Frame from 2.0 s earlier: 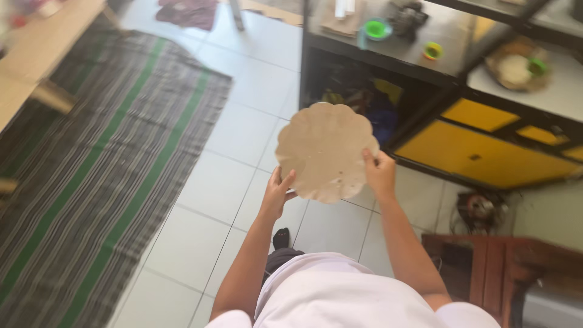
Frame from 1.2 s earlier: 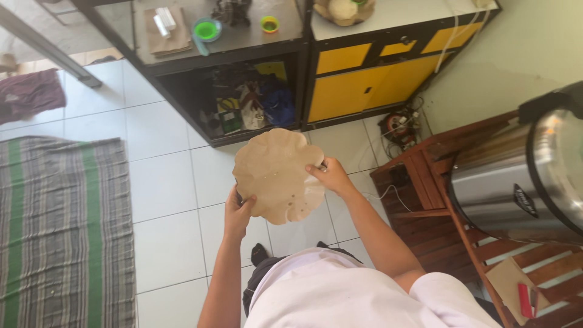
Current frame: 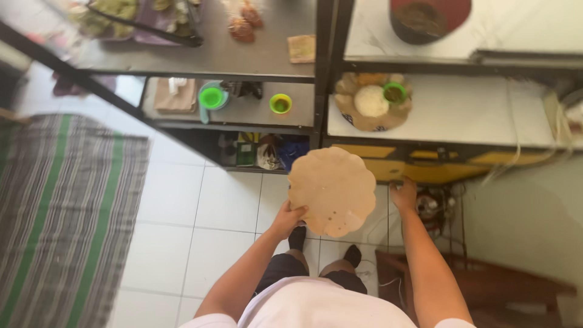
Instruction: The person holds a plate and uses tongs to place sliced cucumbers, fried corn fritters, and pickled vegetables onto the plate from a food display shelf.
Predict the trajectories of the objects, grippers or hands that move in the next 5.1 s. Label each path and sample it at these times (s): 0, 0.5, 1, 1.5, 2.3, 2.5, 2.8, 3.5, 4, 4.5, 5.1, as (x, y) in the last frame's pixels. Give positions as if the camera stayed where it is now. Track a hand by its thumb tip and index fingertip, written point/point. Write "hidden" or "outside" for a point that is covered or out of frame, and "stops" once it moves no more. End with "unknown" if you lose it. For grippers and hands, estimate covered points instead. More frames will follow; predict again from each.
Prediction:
plate lined with scalloped brown paper: (332, 191) (334, 194) (335, 199) (346, 191) (346, 185) (339, 178) (344, 175) (274, 157) (248, 150) (268, 160) (324, 174)
small black and yellow drawer: (434, 155) (434, 155) (427, 149) (431, 160) (425, 197) (427, 155) (426, 156) (429, 159) (429, 159) (429, 159) (422, 155)
folded banknotes: (302, 48) (302, 48) (302, 48) (302, 48) (302, 48) (302, 48) (302, 48) (302, 48) (302, 48) (300, 109) (412, 140)
left hand: (306, 207)/(305, 198) (319, 217)/(316, 211) (323, 222)/(320, 215) (334, 213)/(330, 207) (333, 207)/(327, 201) (331, 203)/(324, 197) (334, 199)/(329, 193) (273, 188)/(267, 183) (236, 176)/(234, 170) (253, 184)/(253, 176) (313, 197)/(311, 190)
right hand: (387, 176)/(399, 166) (398, 176)/(408, 157) (401, 173)/(407, 154) (403, 188)/(410, 170) (396, 201)/(406, 194) (409, 173)/(420, 164) (409, 176)/(420, 162) (336, 118)/(335, 115) (278, 83)/(280, 63) (306, 136)/(302, 127) (412, 160)/(410, 141)

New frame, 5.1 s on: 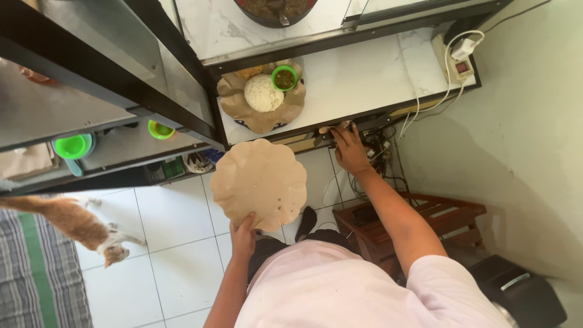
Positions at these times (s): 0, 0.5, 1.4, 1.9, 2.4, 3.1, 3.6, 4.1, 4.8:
plate lined with scalloped brown paper: (258, 185) (273, 181) (285, 185) (284, 189) (271, 184) (232, 198) (178, 207) (181, 238) (142, 263)
small black and yellow drawer: (352, 130) (352, 139) (359, 126) (349, 133) (341, 142) stops
left hand: (252, 214)/(249, 206) (266, 211)/(261, 203) (277, 213)/(273, 206) (273, 219)/(268, 210) (262, 217)/(255, 209) (214, 228)/(209, 210) (167, 237)/(158, 227) (156, 261)/(153, 246) (134, 295)/(127, 280)
right hand: (340, 146)/(333, 128) (335, 154)/(335, 132) (338, 142)/(347, 104) (333, 134)/(345, 111) (336, 139)/(348, 121) (243, 180)/(245, 173) (200, 206)/(208, 196) (194, 228)/(201, 217) (162, 260)/(169, 247)

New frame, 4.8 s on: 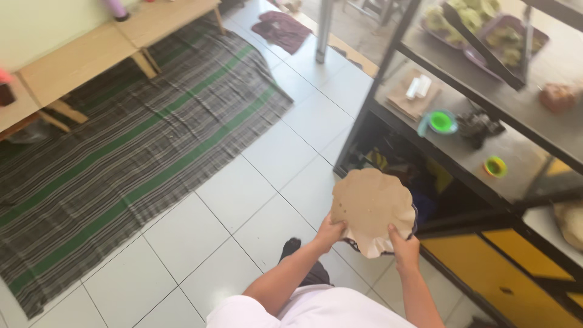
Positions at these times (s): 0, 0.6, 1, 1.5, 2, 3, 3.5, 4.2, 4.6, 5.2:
plate lined with scalloped brown paper: (373, 212) (332, 198) (345, 181) (373, 226) (401, 292) (462, 303) (419, 236) (400, 192) (386, 175) (377, 155)
black tongs: (492, 50) (492, 50) (492, 50) (492, 50) (492, 50) (492, 50) (492, 50) (492, 50) (459, 64) (483, 78)
left hand: (346, 222)/(347, 209) (303, 198)/(311, 188) (319, 186)/(320, 180) (341, 216)/(349, 209) (376, 268)/(388, 264) (416, 280)/(424, 273) (385, 230)/(392, 223) (370, 199)/(374, 186) (364, 191)/(361, 177) (348, 161)/(353, 151)
right hand: (389, 226)/(393, 224) (354, 197)/(355, 195) (363, 198)/(369, 193) (399, 248)/(402, 251) outside (455, 298)/(488, 291) (416, 239)/(428, 222) (479, 99)/(512, 82) (459, 91)/(500, 73) (474, 97)/(508, 86)

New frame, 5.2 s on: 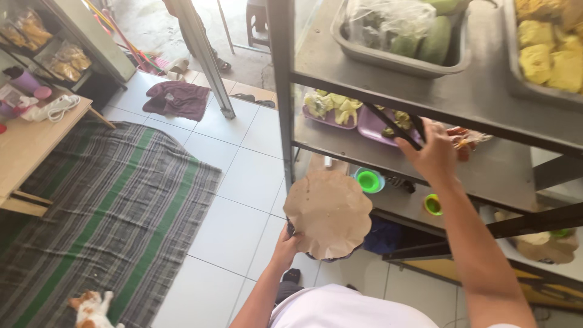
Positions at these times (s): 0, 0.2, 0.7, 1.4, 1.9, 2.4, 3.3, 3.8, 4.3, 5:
plate lined with scalloped brown paper: (328, 214) (326, 214) (325, 213) (324, 213) (324, 199) (323, 198) (325, 212) (341, 227) (369, 241) (383, 248)
black tongs: (397, 126) (403, 130) (394, 127) (402, 118) (397, 124) (401, 120) (369, 215) (355, 199) (393, 203) (383, 208)
cucumber slice: hidden hidden hidden hidden hidden hidden (329, 198) (390, 233) stops
left hand: (302, 235)/(302, 218) (297, 229)/(300, 213) (296, 227)/(301, 212) (299, 237)/(299, 219) (302, 226)/(301, 207) (301, 225)/(299, 206) (300, 238)/(300, 219) (318, 248)/(318, 228) (344, 263)/(346, 237) (351, 266)/(357, 242)
right hand: (396, 141)/(422, 119) (409, 151)/(426, 136) (414, 152)/(432, 129) (416, 142)/(433, 124) (407, 147)/(420, 138) (403, 131)/(413, 124) (399, 241)/(408, 221) (364, 248)/(374, 229) (397, 248)/(399, 239) (381, 247)/(398, 244)

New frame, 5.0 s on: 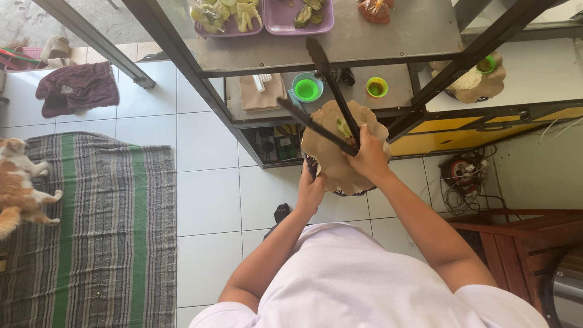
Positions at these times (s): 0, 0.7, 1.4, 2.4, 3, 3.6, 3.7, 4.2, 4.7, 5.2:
plate lined with scalloped brown paper: (345, 148) (346, 152) (424, 187) outside outside outside outside outside outside (345, 275)
black tongs: (330, 108) (345, 111) (467, 158) outside outside outside outside outside outside (452, 216)
cucumber slice: (344, 128) (344, 128) (466, 181) outside outside outside outside outside outside (362, 296)
left hand: (323, 176)/(321, 153) (324, 175)/(321, 154) (384, 194)/(393, 176) outside outside outside outside outside (482, 322)/(481, 308) (307, 297)/(313, 283)
right hand: (343, 148)/(357, 138) (353, 152)/(365, 141) (441, 198)/(460, 194) outside outside outside outside outside outside (430, 276)/(447, 245)

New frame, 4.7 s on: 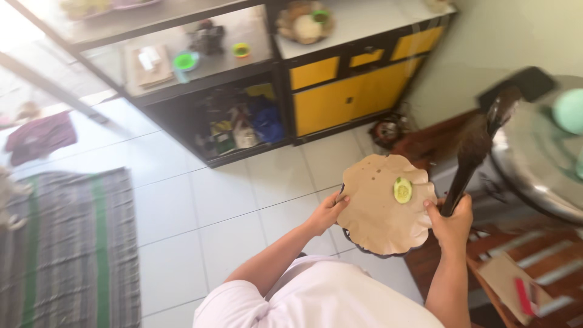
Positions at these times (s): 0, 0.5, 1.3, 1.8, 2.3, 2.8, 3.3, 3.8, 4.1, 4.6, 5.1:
plate lined with scalloped brown paper: (386, 204) (244, 190) (137, 141) (130, 119) (137, 117) (141, 115) (145, 114) (156, 115) (157, 114) (158, 112) (153, 101)
black tongs: (475, 150) (295, 112) (133, 15) (128, 7) (116, 11) (108, 12) (107, 10) (120, 11) (124, 9) (135, 10) (157, 47)
cucumber slice: (402, 190) (240, 171) (122, 120) (116, 99) (124, 96) (130, 95) (133, 94) (146, 94) (147, 93) (150, 90) (144, 81)
cucumber slice: hidden hidden hidden hidden hidden hidden hidden hidden hidden outside (123, 48)
left hand: (347, 197)/(354, 193) (214, 211)/(223, 205) (119, 169)/(129, 165) (106, 143)/(116, 139) (112, 137)/(124, 134) (117, 135)/(130, 134) (121, 134)/(134, 132) (130, 133)/(142, 130) (130, 130)/(142, 128) (131, 128)/(143, 127) (125, 119)/(137, 116)
right hand: (426, 202)/(448, 196) (289, 160)/(310, 144) (160, 35)/(160, 14) (149, 24)/(154, 2) (137, 28)/(141, 6) (129, 29)/(129, 7) (126, 26)/(130, 11) (131, 28)/(143, 17) (132, 25)/(146, 19) (150, 28)/(161, 26) (173, 57)/(185, 54)

